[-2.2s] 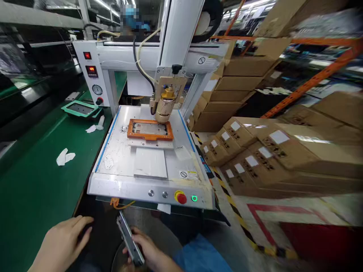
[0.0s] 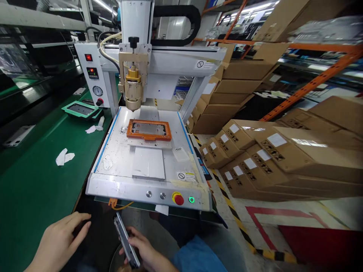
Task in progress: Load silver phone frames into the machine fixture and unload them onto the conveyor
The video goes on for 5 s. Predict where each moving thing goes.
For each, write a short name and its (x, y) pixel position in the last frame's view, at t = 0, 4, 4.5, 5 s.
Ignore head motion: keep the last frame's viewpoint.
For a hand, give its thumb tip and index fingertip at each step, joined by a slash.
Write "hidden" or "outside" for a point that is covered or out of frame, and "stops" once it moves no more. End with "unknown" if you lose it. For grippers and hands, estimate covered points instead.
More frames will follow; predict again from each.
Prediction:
silver phone frame: (126, 240) (154, 145) (154, 145) hidden
right hand: (129, 238)/(123, 230) (184, 180)/(180, 178) unknown

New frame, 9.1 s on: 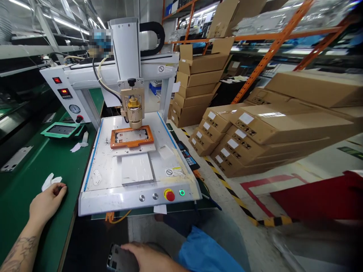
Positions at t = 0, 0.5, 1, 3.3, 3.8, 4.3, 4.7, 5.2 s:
silver phone frame: (132, 136) (132, 136) (132, 136) (139, 151) hidden hidden hidden outside
silver phone frame: (123, 259) (123, 262) hidden hidden (130, 153) stops
orange hinged fixture lid: (132, 137) (132, 137) (132, 137) (132, 137) (132, 137) (124, 136) (116, 156) (116, 156)
left hand: (65, 186)/(63, 187) (65, 186)/(64, 187) (66, 187)/(64, 187) (133, 158)/(139, 133) unknown

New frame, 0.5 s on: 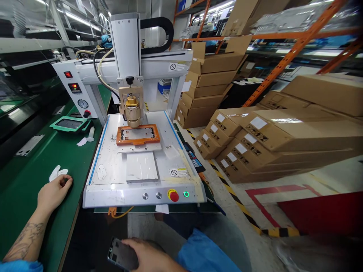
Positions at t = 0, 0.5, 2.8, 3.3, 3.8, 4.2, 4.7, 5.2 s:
silver phone frame: (138, 134) (138, 134) (144, 149) hidden hidden hidden (6, 186) (6, 186)
silver phone frame: (123, 255) hidden hidden (134, 150) (136, 131) stops
orange hinged fixture lid: (138, 134) (138, 134) (138, 134) (138, 134) (131, 133) (121, 152) stops
left hand: (71, 178)/(69, 179) (71, 179)/(70, 179) (138, 155)/(146, 131) unknown

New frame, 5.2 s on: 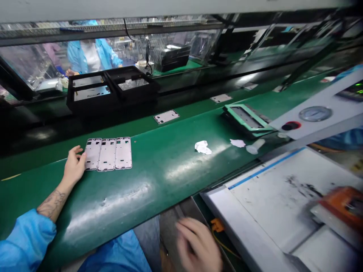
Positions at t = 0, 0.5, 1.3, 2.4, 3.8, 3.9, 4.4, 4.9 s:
silver phone frame: (124, 153) (168, 151) (195, 250) (197, 248) stops
silver phone frame: (92, 154) (131, 150) (148, 152) stops
left hand: (87, 153)/(80, 146) (127, 156)/(125, 147) (191, 213)/(197, 213) (201, 203)/(202, 200) (195, 200)/(197, 197) (196, 200)/(197, 197) (198, 201)/(199, 198) (200, 203)/(200, 200)
right hand: (180, 230)/(175, 221) (167, 167)/(174, 162) (178, 270)/(196, 239) (179, 262)/(195, 231) stops

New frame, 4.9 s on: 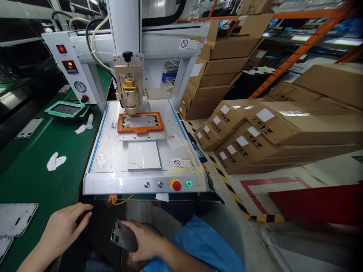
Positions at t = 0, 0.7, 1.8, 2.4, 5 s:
orange hinged fixture lid: (140, 122) (140, 122) (147, 134) (143, 111) (78, 159)
left hand: (89, 213)/(91, 207) (88, 211)/(91, 205) (144, 151)/(149, 151) (146, 120)/(150, 106) outside
right hand: (132, 262)/(122, 222) (132, 263)/(121, 223) (133, 266)/(122, 224) (135, 266)/(125, 224) (50, 243)/(32, 225)

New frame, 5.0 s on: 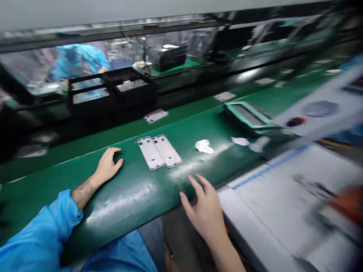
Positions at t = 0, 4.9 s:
silver phone frame: (167, 150) (202, 254)
right hand: (185, 194)/(190, 175) (182, 269)/(196, 234)

